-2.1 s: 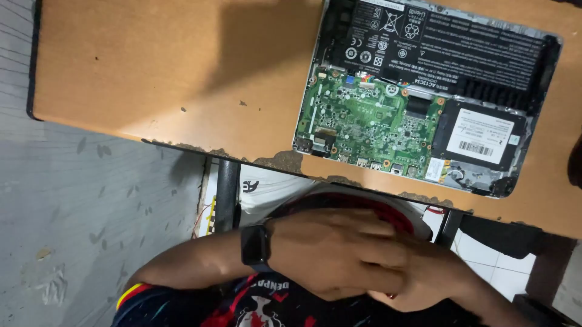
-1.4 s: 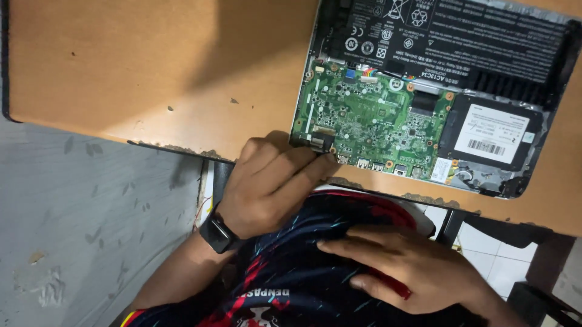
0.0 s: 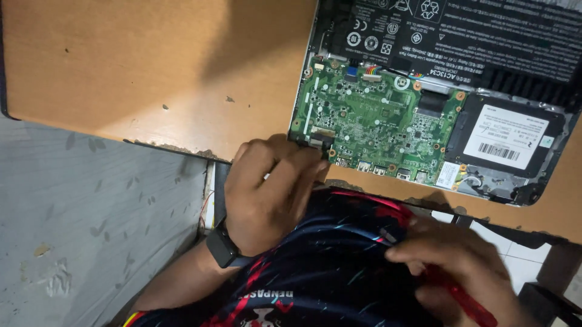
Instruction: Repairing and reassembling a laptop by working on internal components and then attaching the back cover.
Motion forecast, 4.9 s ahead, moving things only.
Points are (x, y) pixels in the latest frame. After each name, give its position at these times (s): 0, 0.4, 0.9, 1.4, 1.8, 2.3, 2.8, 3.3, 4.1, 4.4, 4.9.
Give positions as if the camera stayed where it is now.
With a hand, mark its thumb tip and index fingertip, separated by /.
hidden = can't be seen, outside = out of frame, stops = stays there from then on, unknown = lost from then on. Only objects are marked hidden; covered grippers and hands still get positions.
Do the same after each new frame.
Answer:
small red-handled screwdriver: (435, 275) (421, 249) (367, 190) (368, 181) (367, 176) (371, 169) (375, 171) (383, 171) (369, 198) (365, 196) (352, 191)
left hand: (318, 158)/(318, 156) (321, 161)/(322, 158) (320, 161)/(319, 152) (321, 159)/(322, 151) (320, 159)/(316, 151) (319, 163)/(316, 153) (330, 164)/(319, 156) (327, 166)/(325, 157) (320, 163)/(315, 157) stops
right hand: (422, 287)/(392, 254) (410, 259)/(372, 216) (347, 188)/(352, 177) (349, 182)/(352, 164) (352, 178)/(348, 167) (358, 175)/(350, 157) (360, 168)/(356, 158) (369, 166)/(362, 160) (356, 200)/(362, 189) (355, 193)/(359, 187) (345, 198)/(346, 181)

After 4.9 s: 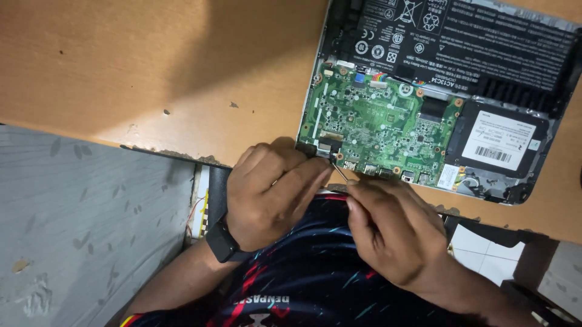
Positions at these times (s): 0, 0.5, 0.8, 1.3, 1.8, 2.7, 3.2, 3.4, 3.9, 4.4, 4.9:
small red-handled screwdriver: (359, 194) (353, 191) (353, 190) (352, 192) (366, 199) (366, 204) stops
left hand: (327, 168)/(324, 162) (328, 167)/(328, 165) (331, 167)/(329, 164) (331, 164)/(331, 162) (331, 179)/(336, 163) (319, 187)/(329, 171) (328, 182)/(337, 167) (331, 180)/(337, 163) (325, 181)/(333, 154) (334, 178)/(341, 150) (328, 173)/(338, 152)
right hand: (352, 201)/(352, 184) (353, 205)/(345, 192) (352, 205)/(347, 192) (346, 207)/(345, 196) (369, 221)/(358, 205) (368, 220)/(358, 204) (367, 218)/(356, 205) (366, 220)/(355, 207) (364, 225)/(352, 208) stops

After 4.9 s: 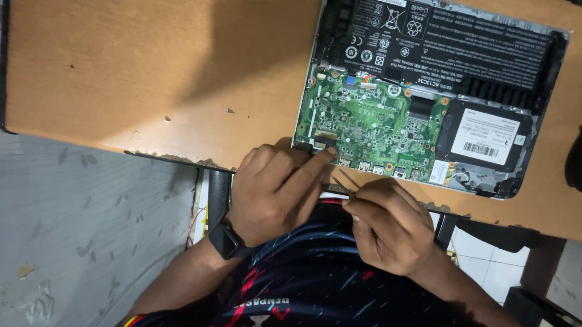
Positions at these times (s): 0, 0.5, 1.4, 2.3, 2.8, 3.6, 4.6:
small red-handled screwdriver: (356, 197) (354, 198) (348, 200) (362, 203) (370, 214) (370, 220) (363, 216)
left hand: (323, 171)/(331, 149) (325, 174)/(332, 151) (322, 176)/(333, 152) (331, 169)/(332, 158) (333, 169)/(327, 164) stops
right hand: (358, 218)/(348, 204) (355, 218)/(346, 205) (345, 215)/(341, 205) (359, 214)/(349, 203) (361, 215)/(349, 209) (359, 225)/(348, 212) (355, 221)/(344, 212)

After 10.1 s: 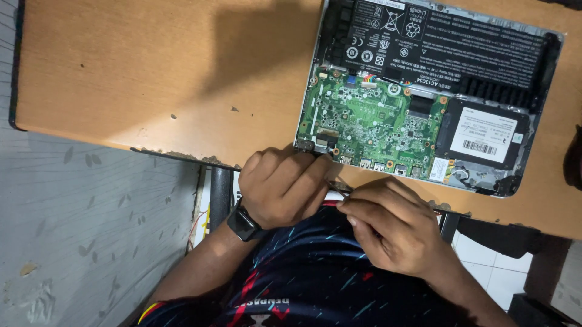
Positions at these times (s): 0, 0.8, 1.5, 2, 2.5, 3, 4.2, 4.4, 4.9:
right hand: (352, 220)/(341, 207) (349, 214)/(339, 207) (349, 217)/(341, 206) (351, 218)/(342, 206) (361, 213)/(349, 201) (364, 213)/(352, 200) (360, 215)/(348, 201) (357, 215)/(347, 202) (352, 217)/(343, 204)

